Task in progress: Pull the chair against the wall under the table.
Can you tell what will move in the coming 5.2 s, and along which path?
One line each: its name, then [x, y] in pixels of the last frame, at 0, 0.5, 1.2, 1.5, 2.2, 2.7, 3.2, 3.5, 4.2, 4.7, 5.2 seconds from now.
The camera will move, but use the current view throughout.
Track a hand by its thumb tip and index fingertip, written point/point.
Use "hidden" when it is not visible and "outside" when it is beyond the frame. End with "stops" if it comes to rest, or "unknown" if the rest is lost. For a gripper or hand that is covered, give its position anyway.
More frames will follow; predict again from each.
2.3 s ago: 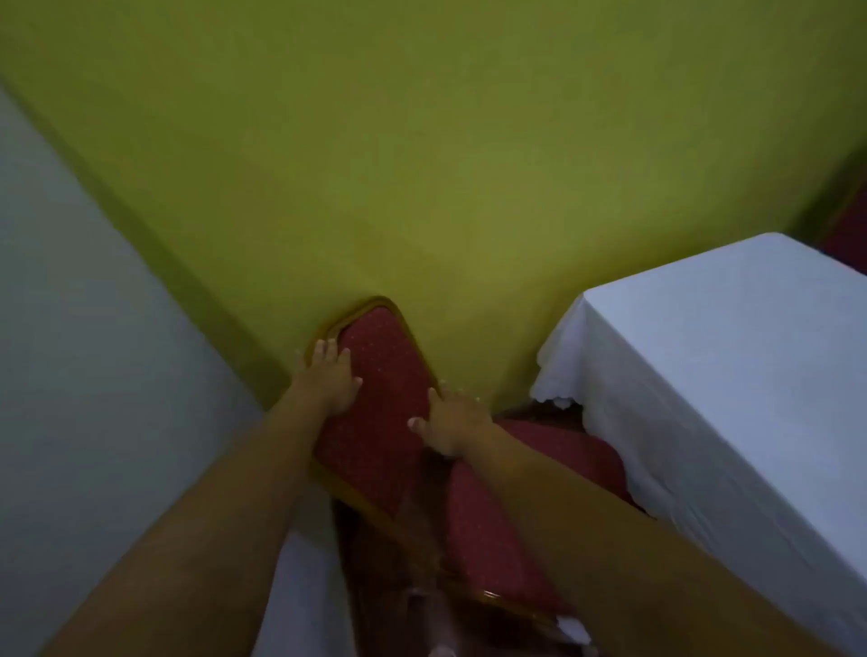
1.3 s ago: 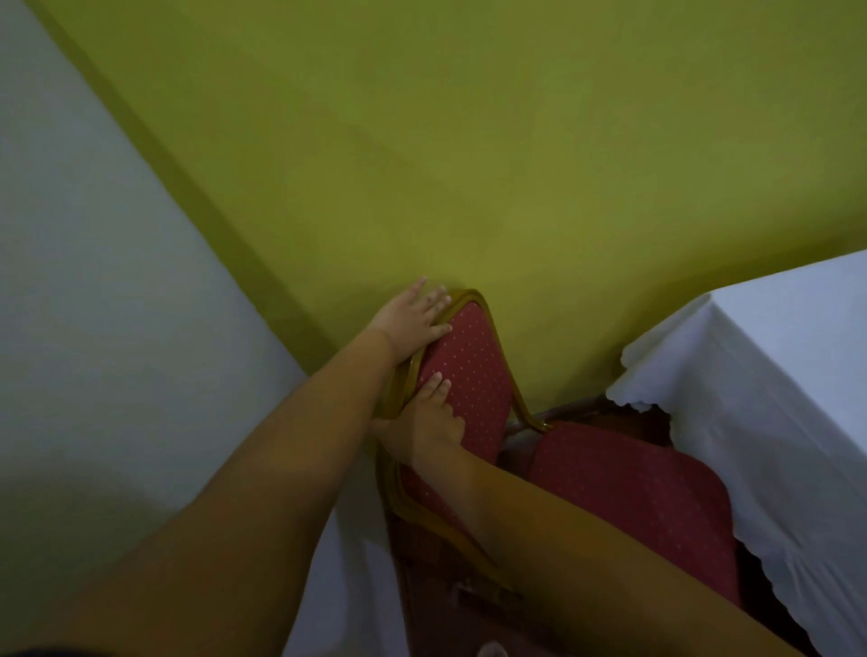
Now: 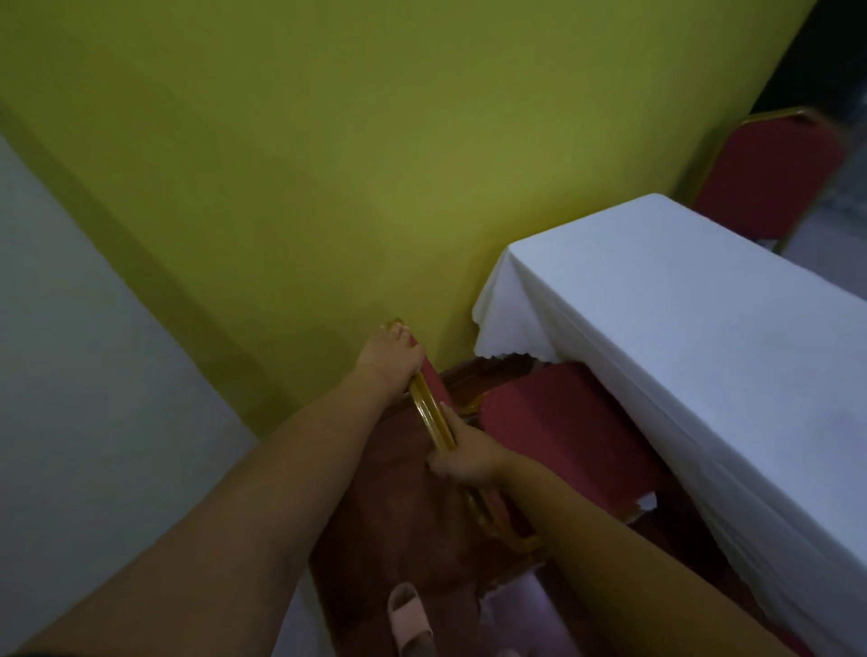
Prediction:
red banquet chair with gold frame: [467, 420] [521, 437] [531, 390] [516, 359] [521, 316] [536, 321] [555, 355] [689, 494] stops
left hand: [407, 366]/[413, 342] [482, 417]/[481, 388] [488, 402]/[485, 371] [491, 379]/[488, 350] [513, 350]/[513, 318] [519, 352]/[521, 317] [522, 351]/[538, 309] [614, 427]/[629, 390] outside outside outside
right hand: [426, 474]/[442, 400] [513, 471]/[508, 437] [512, 409]/[521, 402] [511, 384]/[521, 381] [527, 349]/[539, 347] [544, 361]/[565, 370] [587, 398]/[604, 389] [674, 506]/[697, 485] outside outside unknown

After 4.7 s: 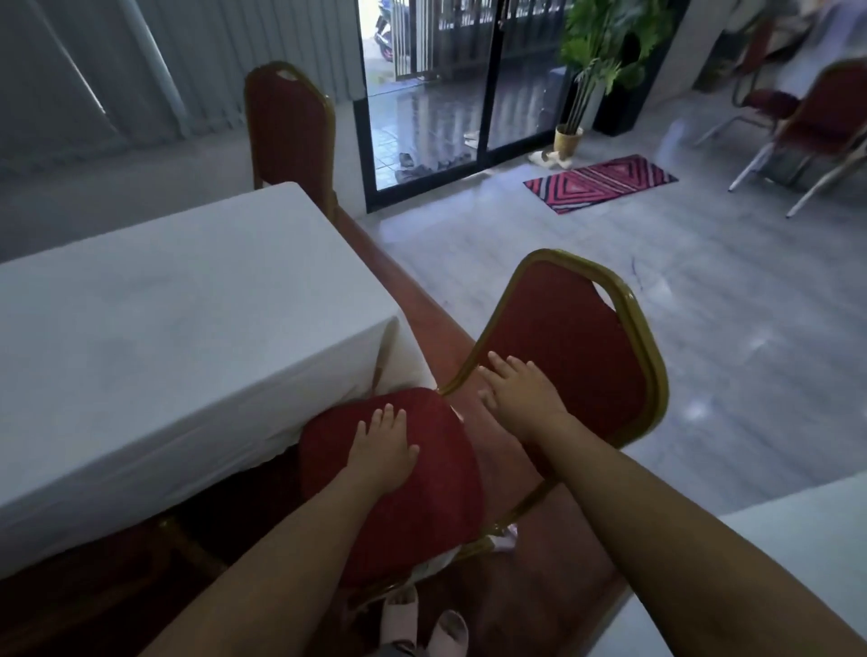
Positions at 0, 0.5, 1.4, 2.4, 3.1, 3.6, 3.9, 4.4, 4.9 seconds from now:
red banquet chair with gold frame: [528, 373] [528, 373] [550, 371] [472, 450] [381, 457] [359, 481] [316, 512] [297, 514] [273, 501]
left hand: [416, 440]/[399, 403] [523, 439]/[499, 392] [673, 380]/[606, 321] [556, 562]/[534, 443] [432, 522]/[422, 443] [406, 532]/[394, 462] [296, 588]/[271, 497] [292, 552]/[258, 523] [267, 526]/[230, 506]
right hand: [482, 388]/[480, 362] [571, 356]/[567, 327] [585, 255]/[558, 266] [568, 358]/[542, 373] [469, 369]/[437, 386] [449, 405]/[428, 427] [382, 456]/[380, 485] [340, 449]/[345, 469] [319, 434]/[342, 461]

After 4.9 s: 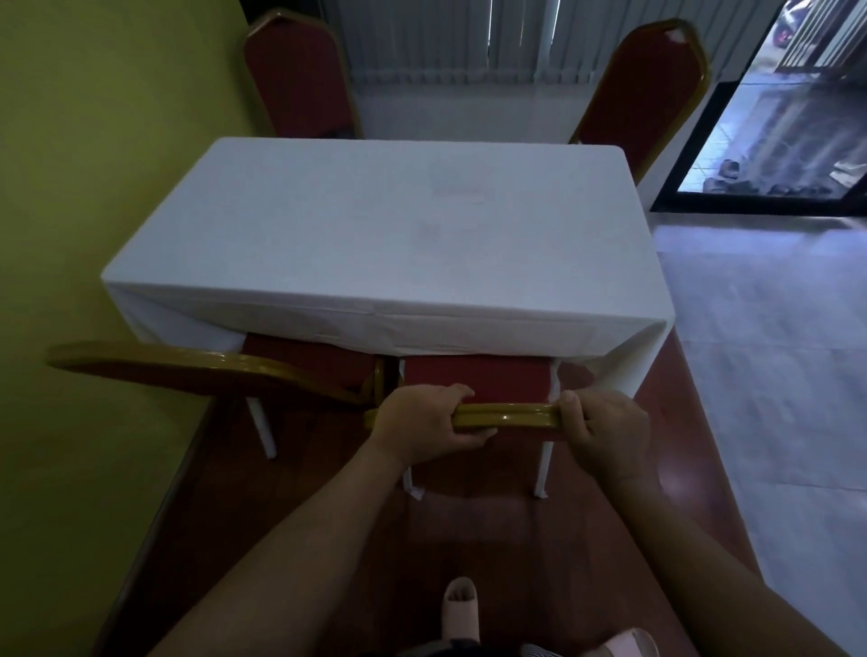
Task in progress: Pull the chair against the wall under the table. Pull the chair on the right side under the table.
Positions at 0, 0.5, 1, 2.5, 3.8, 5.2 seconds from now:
red banquet chair with gold frame: [488, 410] [465, 377] [471, 378] [542, 386] stops
left hand: [493, 426]/[469, 391] [443, 384]/[425, 344] [450, 383]/[428, 345] [687, 379]/[658, 344] [758, 184]/[738, 177] [634, 38]/[617, 34]
right hand: [575, 385]/[574, 421] [520, 352]/[522, 390] [531, 353]/[530, 389] [783, 396]/[772, 377] [818, 195]/[818, 200] [656, 40]/[647, 44]

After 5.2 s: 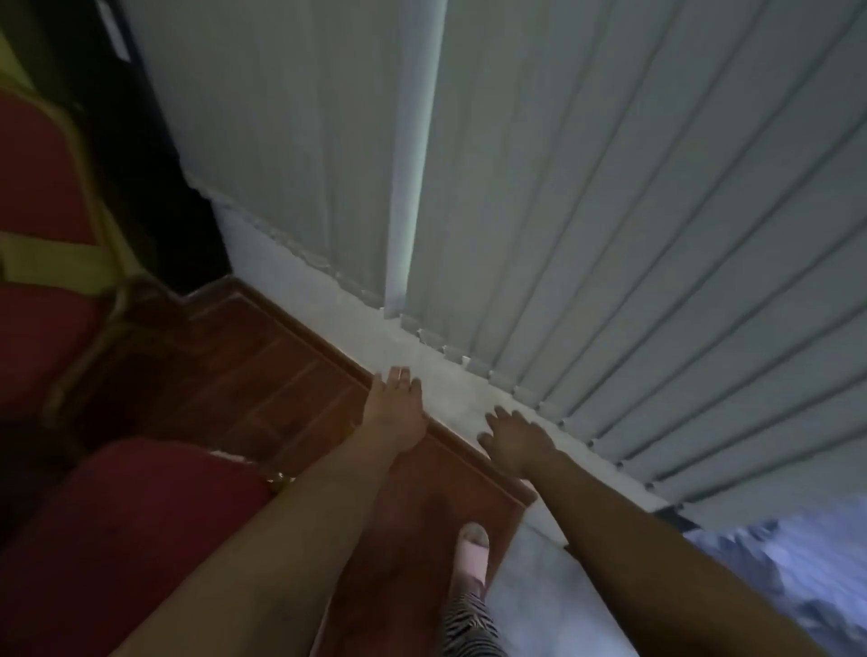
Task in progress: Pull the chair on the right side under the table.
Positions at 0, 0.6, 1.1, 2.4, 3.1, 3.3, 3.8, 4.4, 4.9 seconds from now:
red banquet chair with gold frame: [47, 251] [47, 251] [47, 251] [47, 251] [14, 186] [15, 187] [15, 186] [9, 194] [8, 193]
left hand: [425, 407]/[414, 371] [340, 322]/[311, 310] [222, 276]/[192, 276] [60, 140]/[17, 139] [54, 92]/outside [54, 100]/outside [61, 101]/[1, 96] [55, 126]/outside [50, 139]/[6, 127]
right hand: [480, 431]/[486, 413] [391, 312]/[388, 303] [259, 250]/[255, 244] [21, 76]/[1, 64] outside outside outside outside outside

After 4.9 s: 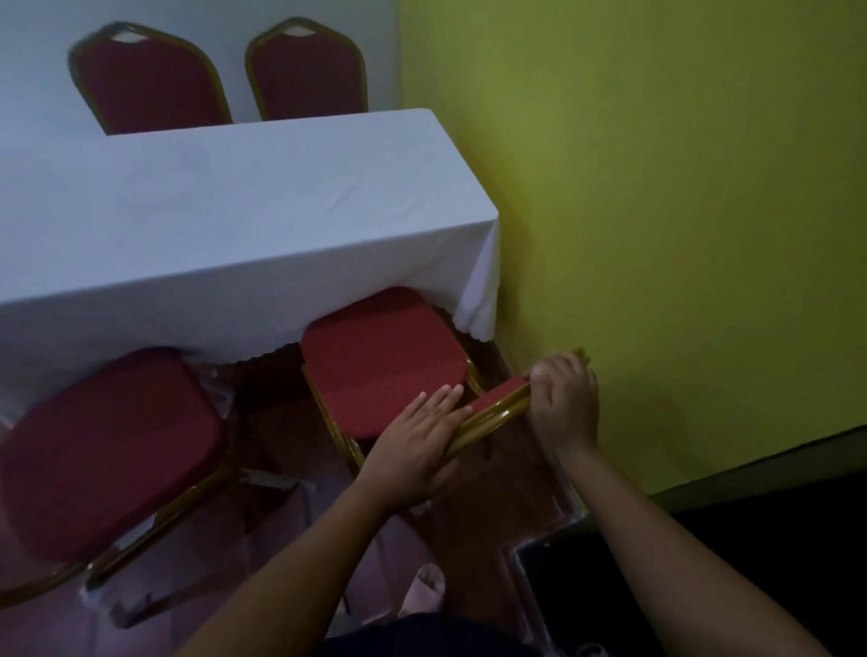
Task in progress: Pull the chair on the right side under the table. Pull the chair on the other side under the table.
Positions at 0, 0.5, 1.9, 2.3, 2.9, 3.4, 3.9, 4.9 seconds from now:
red banquet chair with gold frame: [454, 400] [395, 394] [359, 312] [356, 305] [294, 332] outside stops
red banquet chair with gold frame: [108, 461] [108, 461] [108, 461] [108, 461] [108, 461] [108, 461] [108, 461] outside
left hand: [458, 458]/[467, 409] [345, 447]/[338, 397] [348, 349]/[334, 329] [363, 331]/[346, 299] [268, 370]/[269, 325] [62, 435]/[52, 391] outside outside
right hand: [544, 366]/[531, 382] [446, 373]/[433, 385] [423, 288]/[410, 300] [432, 274]/[421, 290] [372, 315]/[410, 290] [151, 403]/[187, 362] outside outside

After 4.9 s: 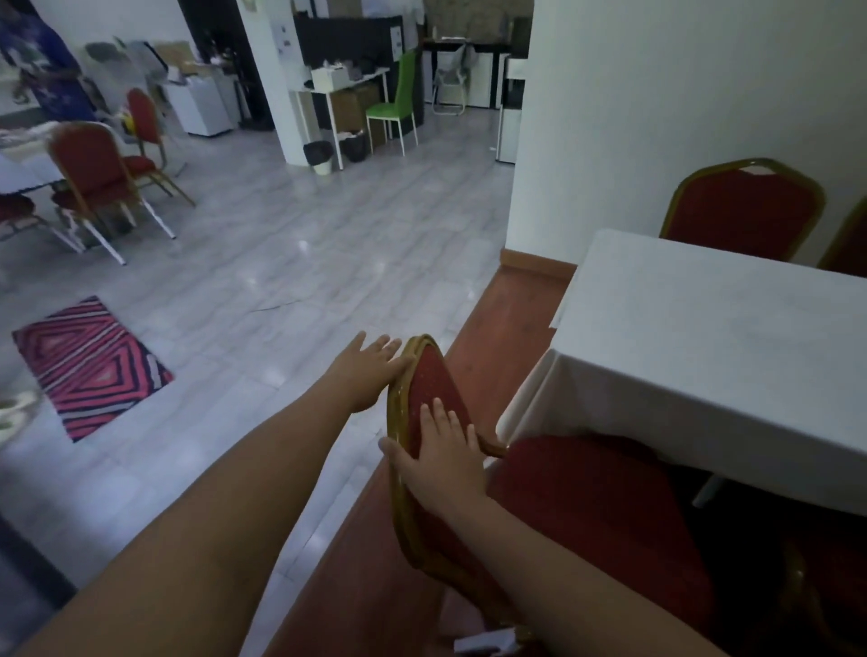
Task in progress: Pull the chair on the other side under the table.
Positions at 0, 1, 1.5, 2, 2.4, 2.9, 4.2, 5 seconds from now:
red banquet chair with gold frame: [454, 454] [501, 487] [534, 508] [565, 543] [562, 550] [584, 551] [685, 582] [689, 571]
left hand: [372, 374]/[414, 344] [412, 467]/[429, 430] [448, 490]/[441, 461] [475, 548]/[464, 510] [480, 535]/[470, 496] [534, 545]/[515, 504] [764, 650]/[710, 605] [784, 605]/[730, 565]
right hand: [386, 434]/[426, 398] [428, 539]/[450, 470] [452, 540]/[486, 534] [497, 607]/[540, 609] [497, 576]/[541, 590] [598, 591]/[613, 606] outside outside

